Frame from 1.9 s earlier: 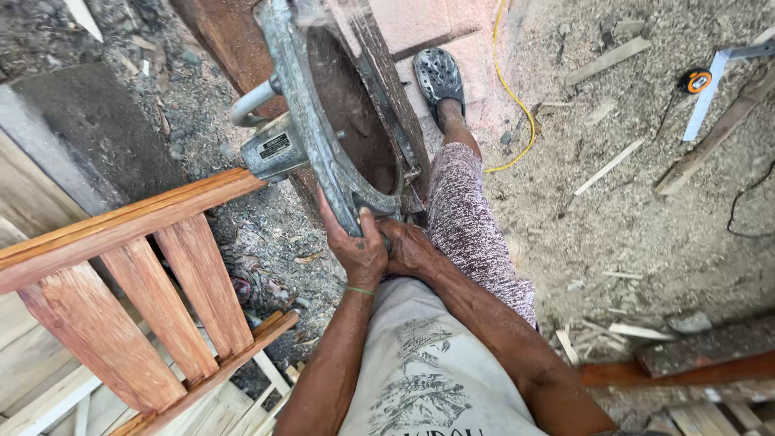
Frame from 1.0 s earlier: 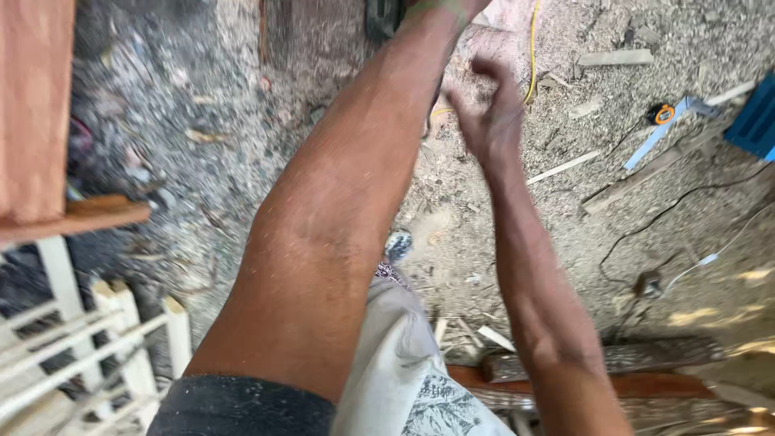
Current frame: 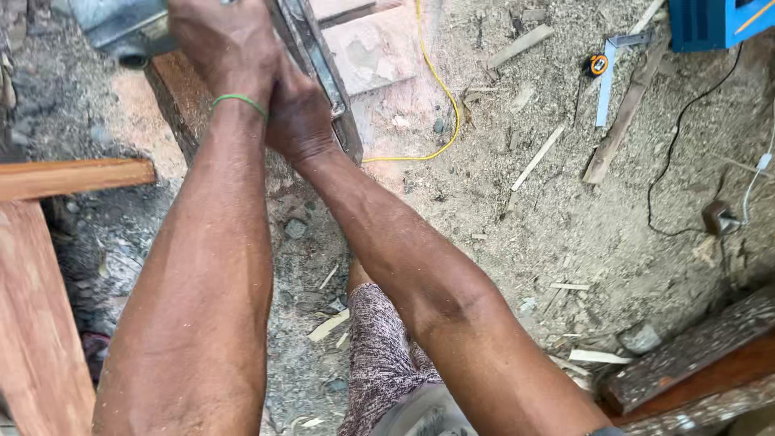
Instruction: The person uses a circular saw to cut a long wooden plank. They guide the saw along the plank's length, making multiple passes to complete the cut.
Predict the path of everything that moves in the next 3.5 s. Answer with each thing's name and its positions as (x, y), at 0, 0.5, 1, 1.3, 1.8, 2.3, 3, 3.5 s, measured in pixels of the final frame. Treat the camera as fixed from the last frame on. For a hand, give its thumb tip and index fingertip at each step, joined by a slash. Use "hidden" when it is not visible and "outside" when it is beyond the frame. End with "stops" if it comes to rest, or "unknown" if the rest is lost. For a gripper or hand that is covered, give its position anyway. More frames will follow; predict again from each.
large grey metal circular saw: (224, 18) outside outside outside outside outside outside outside
right hand: (248, 72)/(281, 25) (240, 73)/(277, 26) (239, 68)/(273, 21) (232, 64)/(270, 7) (232, 60)/(267, 1) (238, 55)/outside (242, 46)/outside (240, 43)/outside

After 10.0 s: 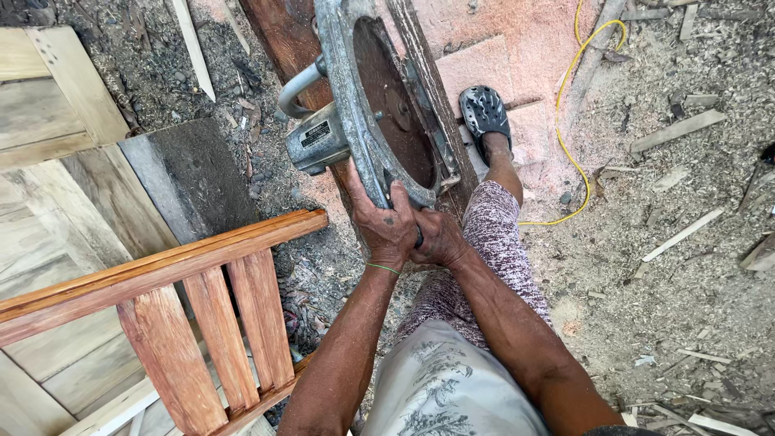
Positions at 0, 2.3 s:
right hand: (402, 243)/(403, 219) (405, 268)/(423, 249)

